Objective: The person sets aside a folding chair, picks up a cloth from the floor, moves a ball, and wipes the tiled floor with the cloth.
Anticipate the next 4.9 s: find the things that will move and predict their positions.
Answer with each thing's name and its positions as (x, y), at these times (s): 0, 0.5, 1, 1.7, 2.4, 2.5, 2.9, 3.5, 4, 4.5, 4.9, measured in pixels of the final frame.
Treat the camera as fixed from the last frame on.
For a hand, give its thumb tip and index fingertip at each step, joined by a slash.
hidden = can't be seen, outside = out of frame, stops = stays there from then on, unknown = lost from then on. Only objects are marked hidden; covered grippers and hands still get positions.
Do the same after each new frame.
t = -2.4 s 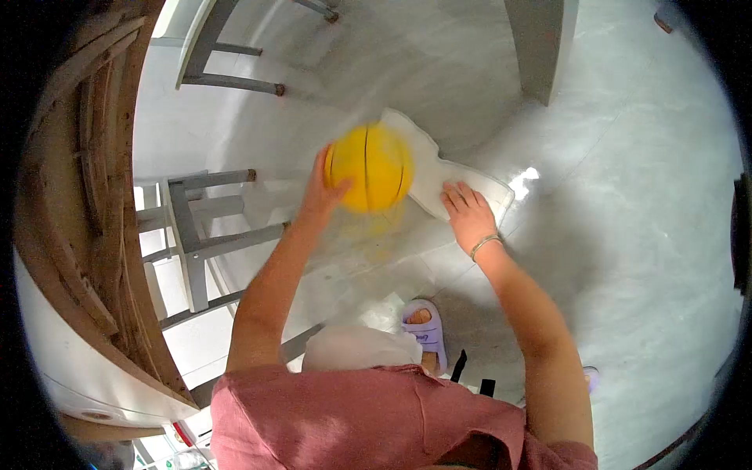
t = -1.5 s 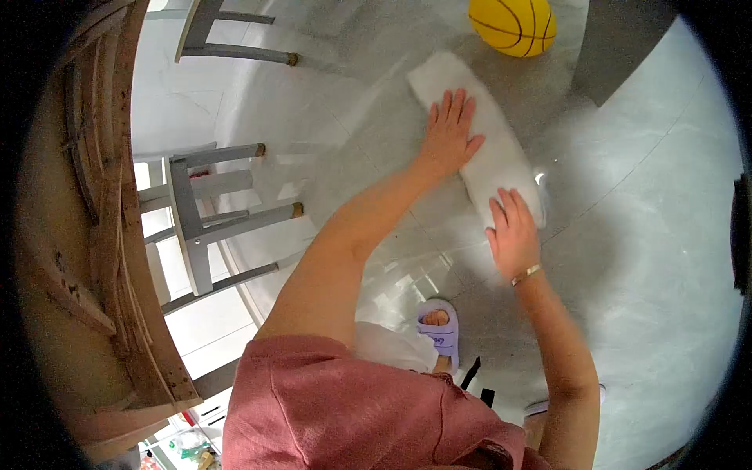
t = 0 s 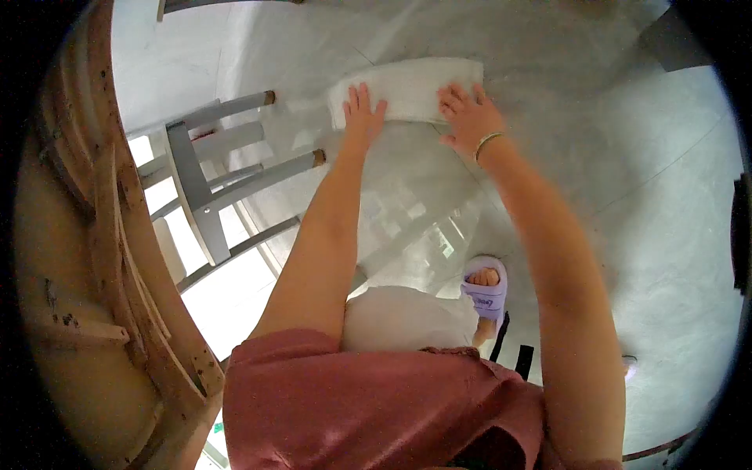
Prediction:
white cleaning cloth: (409, 89) (448, 173) (544, 153) (602, 200) (653, 330) (653, 329) (664, 221) (635, 201) (631, 167) (717, 307) (679, 363)
left hand: (385, 103)/(361, 84) (436, 204)/(407, 193) (532, 201)/(500, 174) (569, 217)/(560, 188) (616, 341)/(636, 322) (618, 339)/(638, 321) (627, 257)/(637, 228) (603, 235)/(609, 204) (597, 217)/(598, 185) (690, 312)/(705, 306) (666, 352)/(678, 355)
right hand: (447, 136)/(445, 102) (495, 198)/(484, 168) (607, 167)/(596, 135) (636, 239)/(641, 205) (663, 345)/(677, 338) (661, 343)/(677, 333) (672, 211)/(694, 174) (640, 205)/(657, 159) (639, 181)/(652, 135) unknown

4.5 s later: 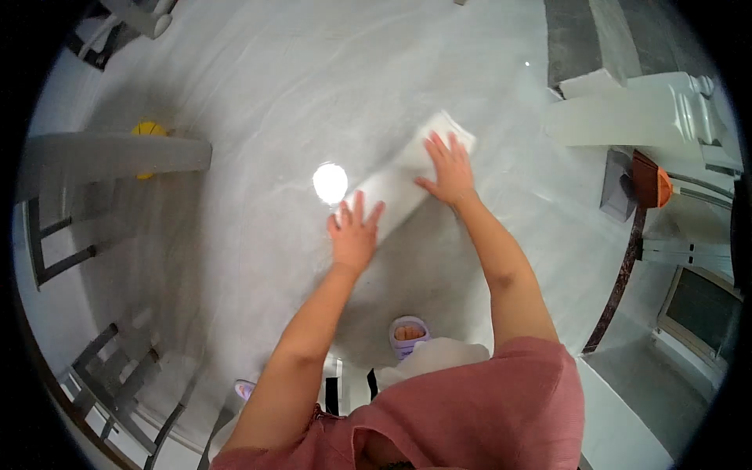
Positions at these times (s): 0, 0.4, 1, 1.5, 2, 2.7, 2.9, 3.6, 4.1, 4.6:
white cleaning cloth: (402, 182) (460, 250) (400, 175) (294, 317) (281, 362) (271, 401) (248, 388) (220, 376) (284, 382) (280, 369)
left hand: (371, 228)/(380, 204) (412, 269)/(433, 253) (353, 179)/(379, 159) (260, 335)/(269, 315) (275, 380)/(262, 365) (264, 414)/(252, 406) (243, 389)/(225, 381) (218, 380)/(202, 380) (296, 414)/(281, 401) (310, 390)/(292, 381)
right hand: (418, 181)/(428, 141) (471, 263)/(500, 238) (425, 203)/(410, 183) (324, 327)/(303, 317) (313, 364)/(295, 359) (297, 411)/(278, 404) (277, 400)/(261, 391) (236, 387)/(225, 378) (282, 398)/(275, 379) (285, 382)/(261, 366)

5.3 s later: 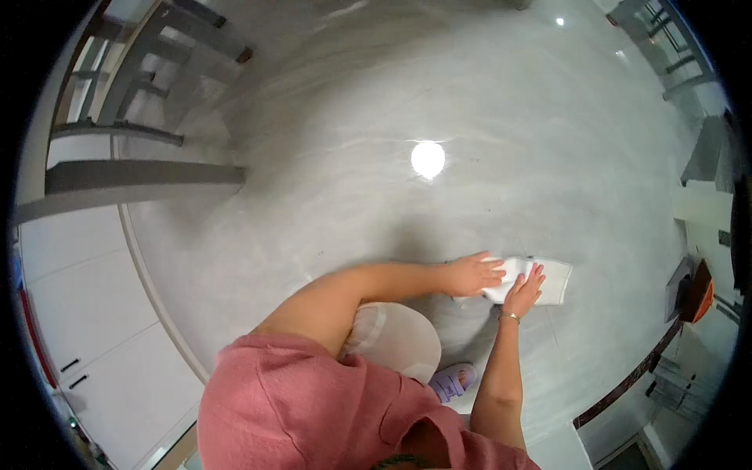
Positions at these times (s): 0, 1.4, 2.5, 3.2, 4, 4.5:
white cleaning cloth: (519, 280) (368, 214) outside hidden hidden hidden
left hand: (478, 295)/(500, 283) (317, 245)/(326, 234) outside outside (60, 379)/(65, 376) unknown
right hand: (520, 274)/(536, 264) (410, 233)/(397, 217) unknown

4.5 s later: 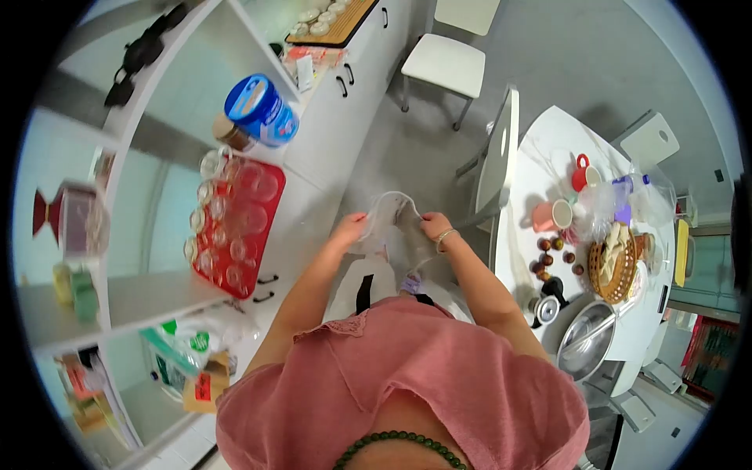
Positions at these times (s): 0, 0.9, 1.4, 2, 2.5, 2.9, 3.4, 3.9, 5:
white cleaning cloth: (392, 217) (426, 81) (423, 53) (419, 55) (481, 71) (537, 108) (555, 125) (486, 87) (462, 85)
white chair with gray legs: (444, 65) (444, 65) (444, 65) (456, 66) (510, 83) (550, 113) (568, 129) (570, 118) (570, 118)
left hand: (367, 218)/(371, 218) (420, 84)/(418, 88) (414, 46)/(417, 51) (413, 48)/(415, 52) (476, 65)/(476, 70) (531, 100)/(531, 105) (547, 118)/(547, 125) (486, 85)/(485, 89) (445, 83)/(453, 82)
right hand: (420, 222)/(418, 218) (431, 75)/(424, 82) (471, 77)/(472, 84) (481, 71)/(483, 83) (538, 95)/(539, 108) (571, 128)/(580, 144) (577, 128)/(578, 142) (484, 88)/(489, 94) (474, 100)/(473, 95)

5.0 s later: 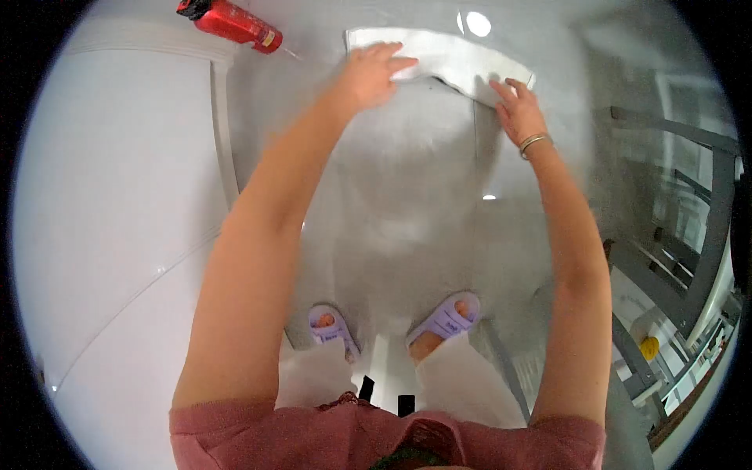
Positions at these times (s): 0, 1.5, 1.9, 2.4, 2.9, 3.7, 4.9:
white cleaning cloth: (442, 58) (293, 61) (342, 222) (367, 80) (447, 203) (572, 210) (426, 250)
left hand: (384, 78)/(408, 58) (273, 87)/(270, 64) (306, 257)/(317, 229) (326, 126)/(335, 95) (393, 224)/(415, 201) (552, 220)/(572, 212) (387, 258)/(402, 241)
right hand: (499, 105)/(490, 82) (307, 107)/(315, 68) (381, 277)/(373, 240) (368, 90)/(396, 52) (454, 207)/(493, 186) (571, 230)/(585, 226) (445, 267)/(482, 250)

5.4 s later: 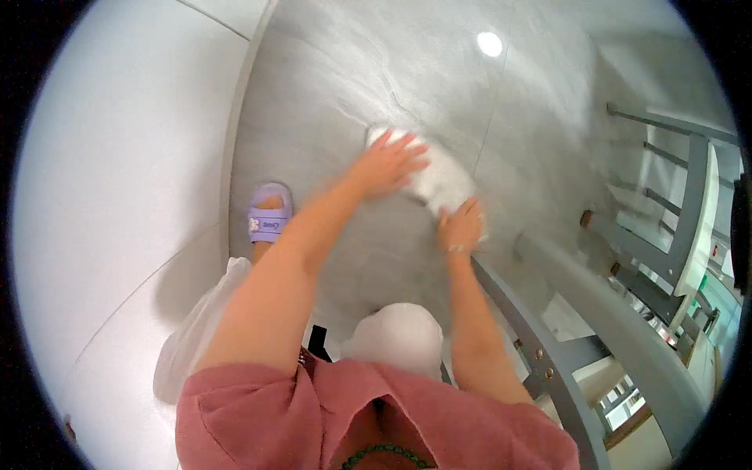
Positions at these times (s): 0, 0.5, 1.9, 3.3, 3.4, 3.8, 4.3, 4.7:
white cleaning cloth: (435, 179) (411, 203) (370, 135) (417, 168) (431, 197) (388, 288) (440, 275) (490, 270)
left hand: (407, 181)/(428, 162) (395, 195)/(412, 184) (347, 146)/(348, 121) (388, 196)/(397, 176) (402, 218)/(415, 201) (351, 303)/(367, 294) (408, 296)/(424, 287) (464, 293)/(480, 283)
right hand: (446, 209)/(477, 197) (431, 235)/(436, 215) (404, 153)/(389, 131) (426, 169)/(453, 144) (441, 200)/(468, 179) (388, 301)/(412, 280) (450, 274)/(471, 260) (512, 258)/(531, 261)

